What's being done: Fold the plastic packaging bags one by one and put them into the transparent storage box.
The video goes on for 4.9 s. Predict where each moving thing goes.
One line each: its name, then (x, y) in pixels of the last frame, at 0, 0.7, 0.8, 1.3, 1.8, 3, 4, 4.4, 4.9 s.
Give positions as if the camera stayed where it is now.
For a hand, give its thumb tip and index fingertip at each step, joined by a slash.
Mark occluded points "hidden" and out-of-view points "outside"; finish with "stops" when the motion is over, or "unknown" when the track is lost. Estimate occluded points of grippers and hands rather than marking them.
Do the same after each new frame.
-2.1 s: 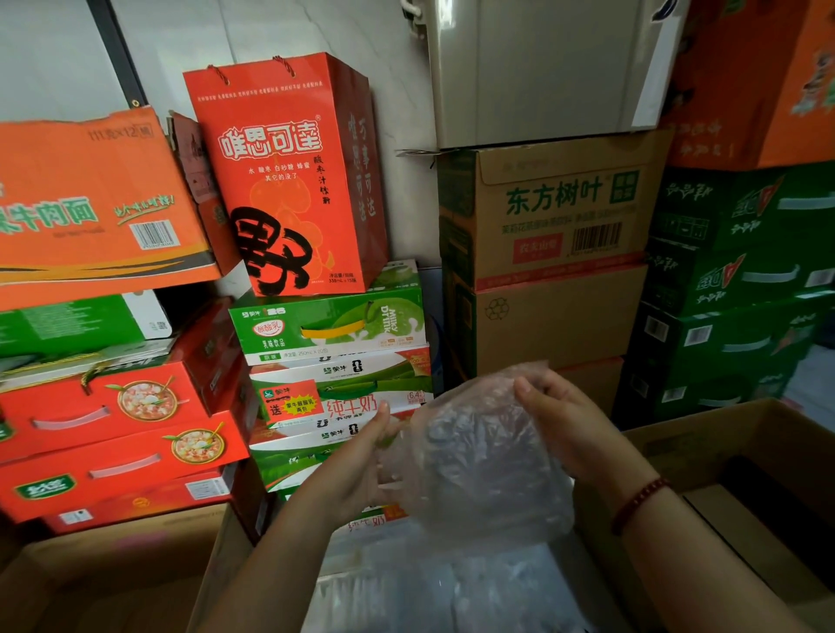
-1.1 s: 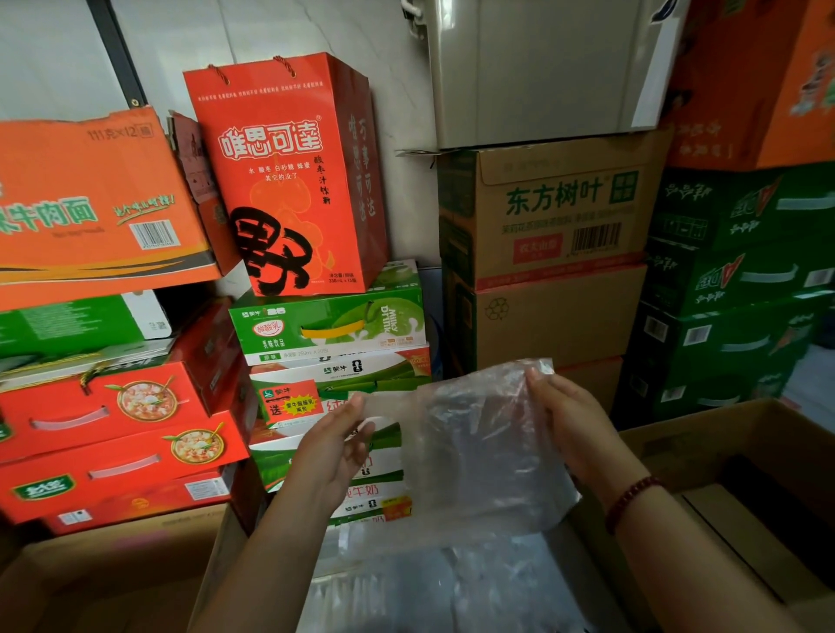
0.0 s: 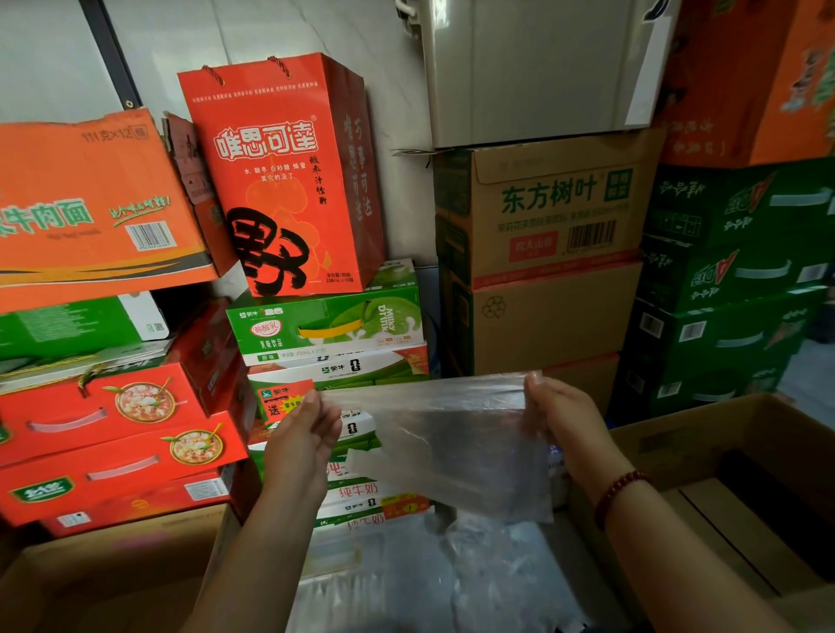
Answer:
translucent plastic bag: (454, 441) (471, 462) (472, 470) (467, 495) (432, 446) (443, 455) (437, 444) (450, 456) (456, 525)
left hand: (314, 392)/(324, 396) (331, 402)/(334, 400) (348, 402)/(351, 398) (431, 440)/(434, 450) (379, 398)/(393, 411) (391, 444)/(393, 437) (357, 383)/(368, 398) (376, 383)/(404, 415) (442, 466)/(445, 481)
right hand: (530, 370)/(525, 404) (532, 367)/(517, 390) (521, 372)/(510, 393) (483, 384)/(482, 412) (505, 370)/(470, 392) (488, 426)/(480, 422) (510, 373)/(504, 387) (510, 373)/(509, 387) (472, 406)/(474, 423)

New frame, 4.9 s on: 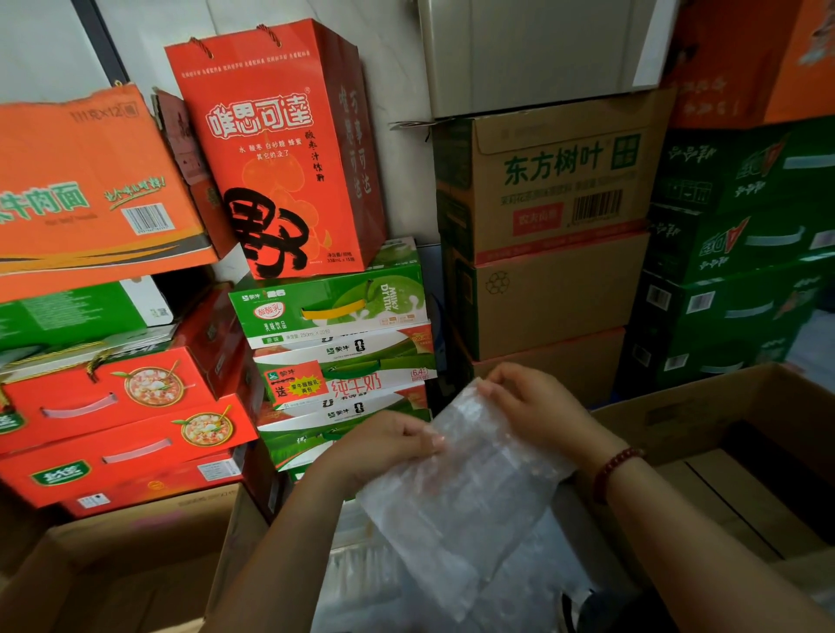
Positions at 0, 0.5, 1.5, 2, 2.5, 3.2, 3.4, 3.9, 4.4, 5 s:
translucent plastic bag: (463, 496) (458, 411) (480, 409) (483, 386) (452, 376) (449, 394) (439, 393) (447, 387) (433, 356) (458, 362)
left hand: (448, 440)/(451, 454) (418, 387)/(428, 401) (428, 399)/(450, 391) (423, 395)/(445, 369) (391, 367)/(415, 359) (399, 372)/(411, 359) (397, 367)/(410, 348) (421, 377)/(427, 350) (416, 374)/(387, 326) (435, 383)/(407, 330)
right hand: (477, 380)/(479, 398) (483, 361)/(456, 382) (466, 406)/(468, 405) (471, 394)/(470, 394) (491, 378)/(481, 363) (482, 357)/(478, 329) (470, 394)/(454, 355) (476, 374)/(460, 352) (474, 353)/(479, 318) (480, 353)/(461, 335)

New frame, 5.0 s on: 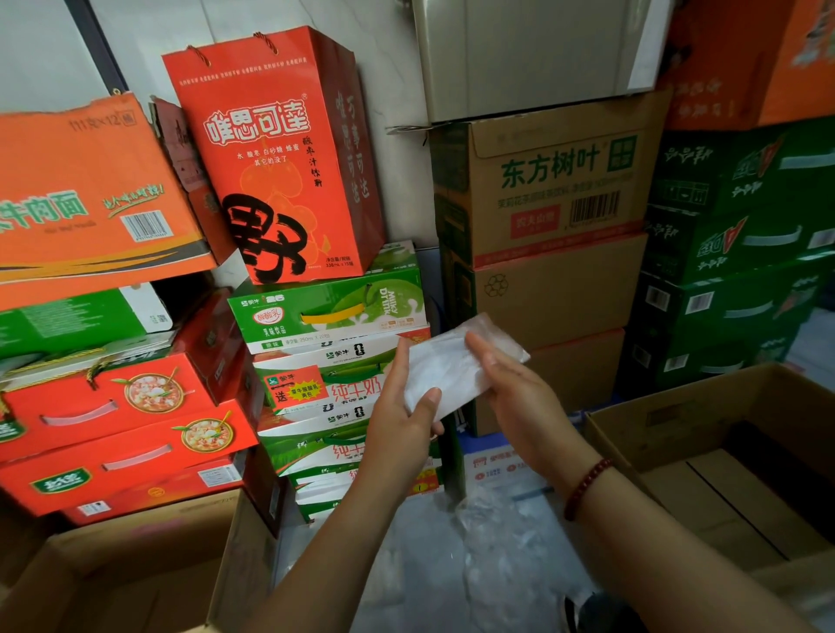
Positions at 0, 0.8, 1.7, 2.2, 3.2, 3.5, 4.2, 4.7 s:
translucent plastic bag: (457, 365) (456, 436) (460, 406) (452, 358) (435, 395) (451, 412) (448, 395) (444, 402)
left hand: (434, 388)/(406, 335) (419, 414)/(432, 366) (429, 396)/(428, 413) (427, 378)/(438, 386) (413, 372)/(414, 364) (431, 380)/(438, 374) (427, 374)/(433, 350) (412, 373)/(423, 356)
right hand: (479, 357)/(459, 339) (462, 409)/(449, 401) (462, 389)/(461, 395) (476, 366)/(470, 380) (460, 381)/(471, 395) (459, 371)/(458, 377) (462, 367)/(462, 377) (466, 361)/(464, 369)

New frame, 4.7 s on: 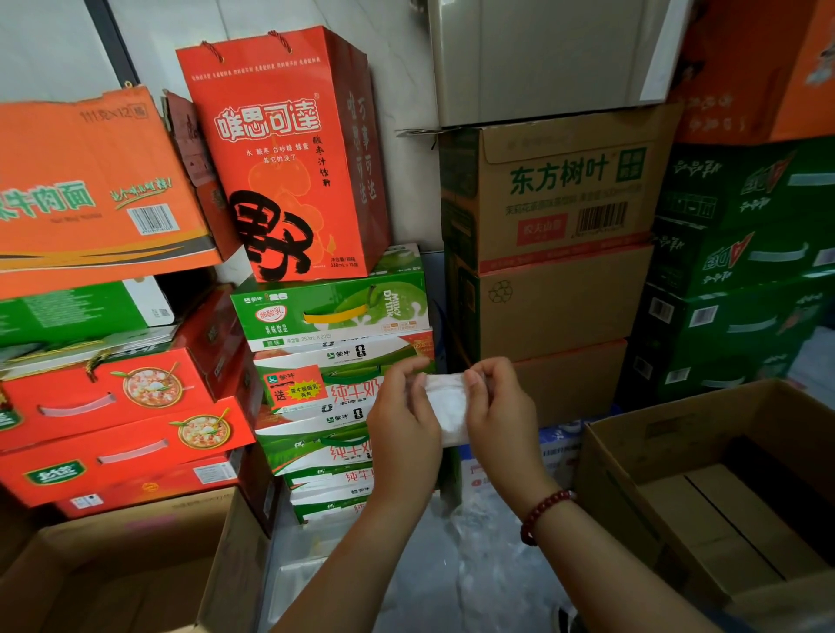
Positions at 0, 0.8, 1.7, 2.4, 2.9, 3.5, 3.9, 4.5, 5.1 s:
translucent plastic bag: (446, 407) (453, 413) (449, 400) (448, 391) (471, 397) (370, 413) (316, 466) (298, 536) (291, 583)
left hand: (415, 377)/(427, 360) (437, 402)/(440, 384) (438, 395)/(437, 409) (447, 379)/(437, 362) (461, 378)/(466, 374) (363, 408)/(361, 398) (301, 461)/(308, 455) (287, 546)/(283, 536) (274, 600)/(270, 596)
right hand: (470, 367)/(468, 375) (462, 372)/(457, 379) (467, 393)/(463, 402) (467, 383)/(471, 404) (482, 368)/(476, 367) (382, 391)/(376, 386) (329, 447)/(320, 444) (312, 515)/(309, 511) (303, 558)/(298, 555)

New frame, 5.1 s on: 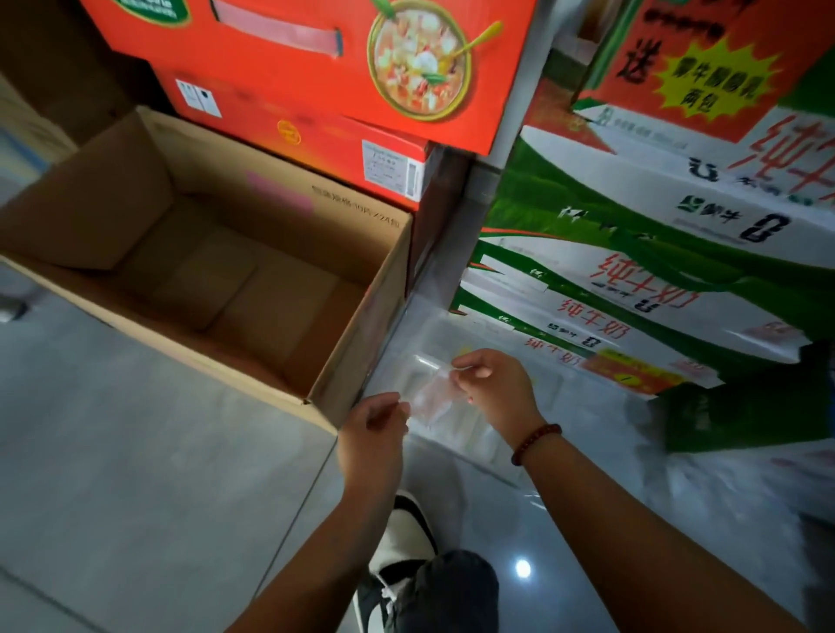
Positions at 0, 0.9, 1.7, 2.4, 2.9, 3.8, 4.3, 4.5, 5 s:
translucent plastic bag: (432, 397) (414, 387) hidden hidden hidden hidden hidden hidden hidden
translucent plastic bag: (707, 538) (707, 538) (707, 538) (707, 538) (692, 545) outside hidden outside outside
left hand: (404, 405)/(403, 397) (412, 404)/(414, 394) (465, 402)/(463, 391) (695, 535)/(665, 518) (700, 533)/(676, 533) outside unknown
right hand: (456, 373)/(454, 367) (425, 374)/(423, 366) (499, 405)/(492, 394) (727, 579)/(764, 572) (728, 577)/(727, 559) outside unknown

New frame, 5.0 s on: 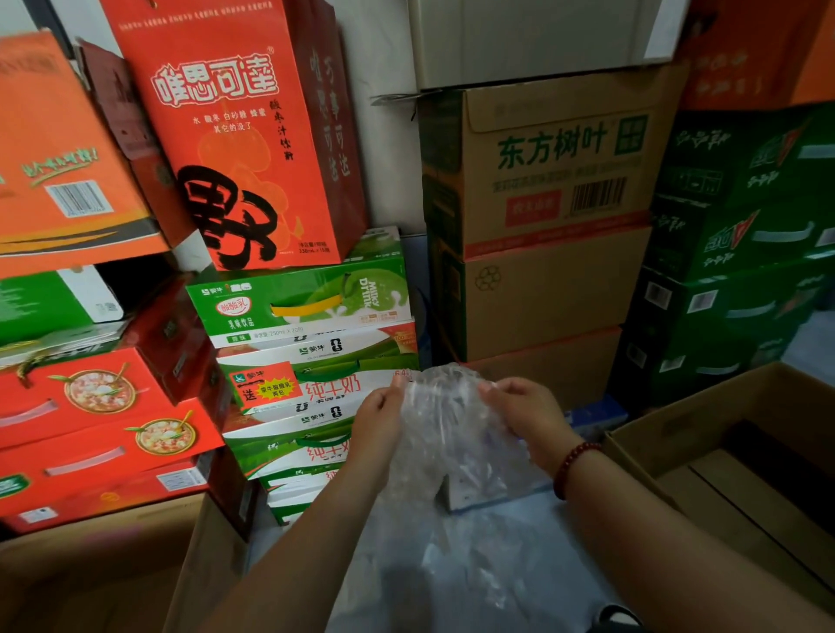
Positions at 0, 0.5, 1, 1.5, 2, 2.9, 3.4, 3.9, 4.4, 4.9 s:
translucent plastic bag: (450, 437) (472, 432) (451, 418) (424, 411) (451, 420) (422, 397) (444, 396) (446, 403) (439, 409) (417, 411)
left hand: (400, 375)/(413, 393) (420, 377)/(432, 386) (382, 362)/(395, 384) (360, 355)/(373, 374) (356, 350)/(362, 379) (328, 362)/(338, 375) (352, 374)/(351, 351) (354, 374)/(361, 384) (327, 368)/(336, 372) (320, 360)/(334, 373)
right hand: (480, 384)/(487, 399) (487, 383)/(491, 401) (492, 360)/(484, 380) (445, 411)/(440, 404) (509, 357)/(504, 359) (506, 369)/(497, 364) (544, 337)/(529, 367) (544, 344)/(533, 382) (543, 345)/(539, 386) (511, 370)/(512, 370)

